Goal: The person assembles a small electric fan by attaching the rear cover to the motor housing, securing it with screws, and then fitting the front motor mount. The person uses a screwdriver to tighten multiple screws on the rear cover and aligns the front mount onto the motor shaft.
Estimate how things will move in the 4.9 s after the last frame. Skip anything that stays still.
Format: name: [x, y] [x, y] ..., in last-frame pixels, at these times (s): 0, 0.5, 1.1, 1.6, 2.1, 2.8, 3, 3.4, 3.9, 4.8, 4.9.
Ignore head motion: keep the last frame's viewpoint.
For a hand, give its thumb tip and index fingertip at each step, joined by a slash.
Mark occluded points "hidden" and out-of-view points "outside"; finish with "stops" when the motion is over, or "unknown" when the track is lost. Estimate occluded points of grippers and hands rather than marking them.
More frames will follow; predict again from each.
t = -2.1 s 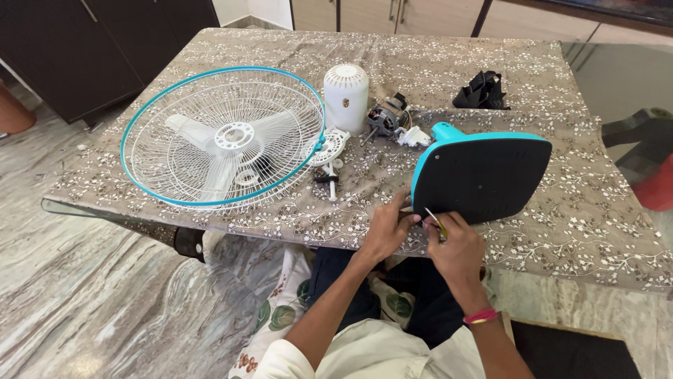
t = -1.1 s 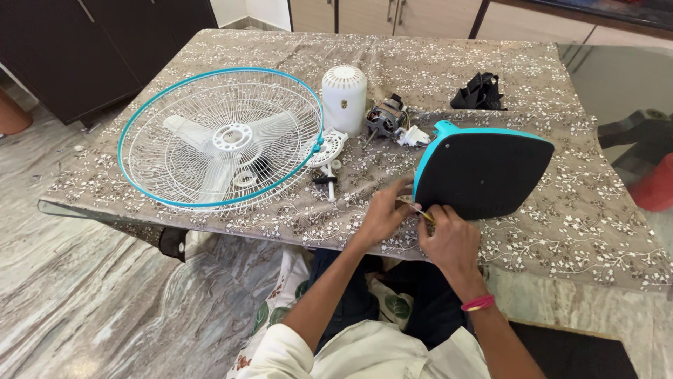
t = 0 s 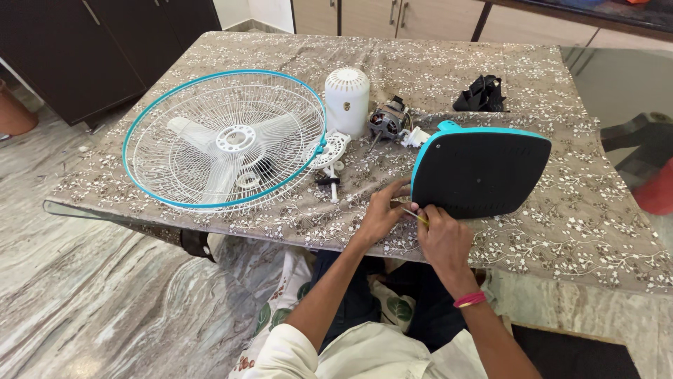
yellow-handled screwdriver: [421, 219] [422, 221] [429, 214] [429, 214] [443, 210] [428, 210] [432, 207] [424, 213] [429, 206] [440, 232] [440, 232]
right hand: [419, 212]/[427, 217] [422, 214]/[429, 214] [422, 212]/[430, 208] [422, 210]/[427, 208] [421, 209]/[421, 212] [420, 210]/[427, 214] [420, 207]/[426, 211] [419, 209]/[427, 213] [421, 208]/[426, 211] [441, 237]/[443, 225] [440, 238]/[443, 224]

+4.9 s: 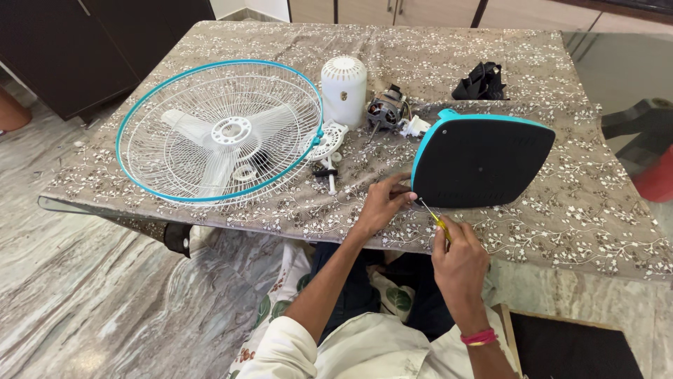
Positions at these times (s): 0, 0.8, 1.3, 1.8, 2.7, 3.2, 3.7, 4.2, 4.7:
yellow-handled screwdriver: [440, 223] [437, 223] [433, 218] [433, 219] [468, 211] [472, 217] [490, 220] [550, 207] [524, 204]
left hand: [415, 196]/[411, 175] [416, 200]/[412, 181] [415, 199]/[411, 180] [418, 200]/[414, 182] [333, 173]/[342, 168] [385, 178]/[383, 176] [454, 203]/[457, 201] [433, 192]/[407, 167] [418, 183]/[408, 175]
right hand: [440, 229]/[443, 215] [432, 225]/[440, 225] [432, 221]/[441, 226] [435, 224]/[440, 231] [452, 214]/[450, 217] [449, 210]/[457, 197] [464, 204]/[468, 197] [528, 200]/[536, 195] [513, 199]/[520, 194]

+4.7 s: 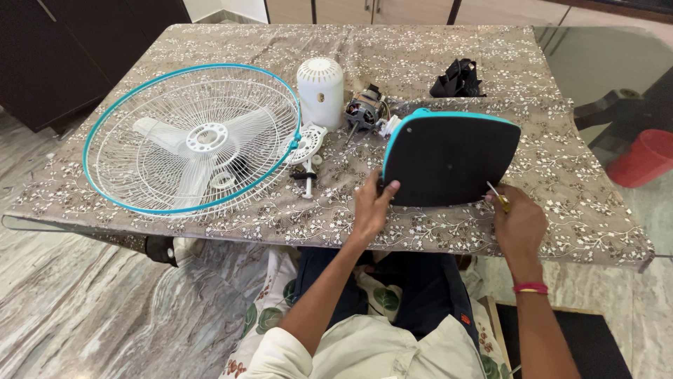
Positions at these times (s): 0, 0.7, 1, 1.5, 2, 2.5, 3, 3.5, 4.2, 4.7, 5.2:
turquoise and black fan base: [450, 158] [420, 147] [423, 148] [427, 154] stops
yellow-handled screwdriver: [501, 198] [495, 201] [486, 195] [485, 193] [484, 204] [477, 199] [476, 201] [476, 203] [481, 205] [472, 196] [473, 197]
left hand: [397, 182]/[388, 175] [372, 172]/[361, 161] [374, 174]/[361, 168] [375, 176]/[363, 168] [374, 176]/[365, 169] stops
right hand: [489, 193]/[496, 189] [476, 188]/[484, 185] [473, 189]/[482, 189] [478, 190]/[483, 195] [469, 194]/[477, 192] [476, 190]/[481, 192] [472, 198]/[479, 193] [476, 194]/[480, 192] [466, 193]/[480, 192] [475, 185]/[482, 190] [473, 188]/[480, 194]

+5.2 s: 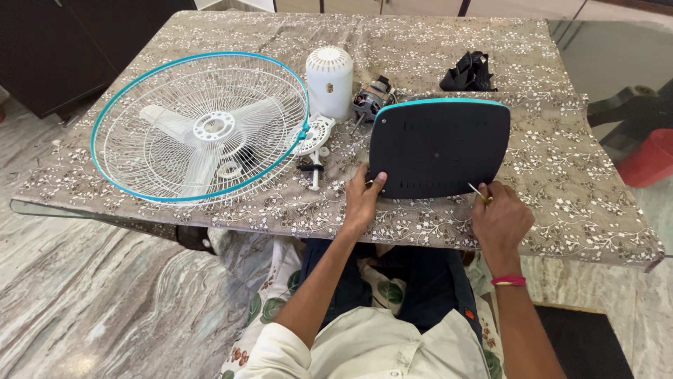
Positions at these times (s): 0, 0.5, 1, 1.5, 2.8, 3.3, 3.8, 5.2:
turquoise and black fan base: [437, 148] [443, 145] [468, 155] [469, 156] [464, 155] stops
yellow-handled screwdriver: [482, 195] [493, 196] [529, 205] [530, 210] [519, 199] [519, 199] [525, 199] [512, 195]
left hand: [384, 172]/[377, 166] [392, 172]/[383, 167] [428, 188]/[409, 168] [432, 197]/[408, 172] [427, 203]/[408, 167] [430, 202]/[411, 161] [429, 201]/[412, 165] [427, 204]/[408, 166]
right hand: [482, 185]/[489, 191] [489, 193]/[496, 196] [529, 215]/[532, 201] [532, 215]/[537, 211] [529, 202]/[531, 211] [520, 207]/[529, 205] [524, 199]/[537, 197] [521, 191]/[511, 205]

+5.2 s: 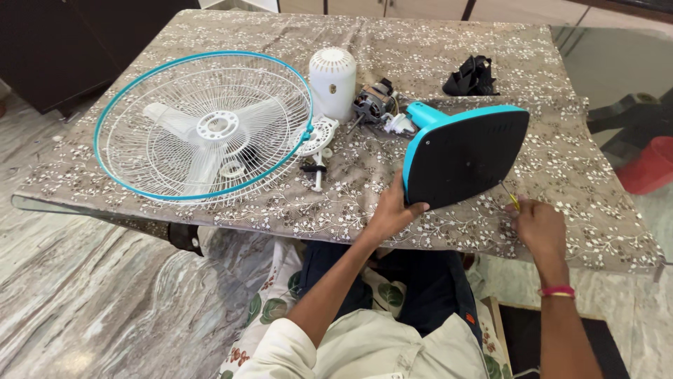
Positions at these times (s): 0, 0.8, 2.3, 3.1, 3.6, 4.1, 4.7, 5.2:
yellow-handled screwdriver: [513, 199] [503, 199] [580, 148] [546, 131] [550, 125] [540, 121] [541, 128] [529, 133]
left hand: [429, 206]/[410, 168] [322, 163]/[325, 155] [419, 181]/[401, 156] [426, 197]/[408, 162] stops
right hand: [522, 195]/[512, 209] [490, 198]/[502, 202] [547, 137]/[553, 133] [534, 125]/[532, 122] [532, 120]/[536, 122] [530, 114]/[531, 132] [531, 120]/[537, 126] [532, 121]/[537, 130]

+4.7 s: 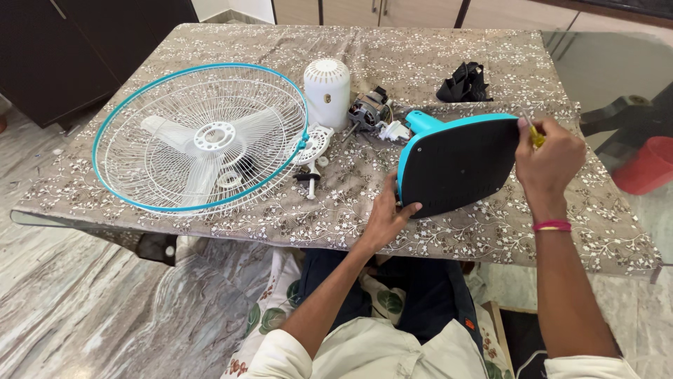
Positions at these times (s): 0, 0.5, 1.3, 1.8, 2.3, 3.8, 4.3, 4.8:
yellow-handled screwdriver: [534, 134] [521, 139] [560, 148] [563, 146] [550, 142] [550, 144] [545, 139] [545, 133]
right hand: [523, 126]/[530, 132] [525, 127]/[530, 135] [553, 157]/[563, 147] [557, 152]/[567, 150] [555, 139]/[562, 145] [540, 145]/[561, 147] [526, 140]/[556, 144] [549, 137]/[557, 144]

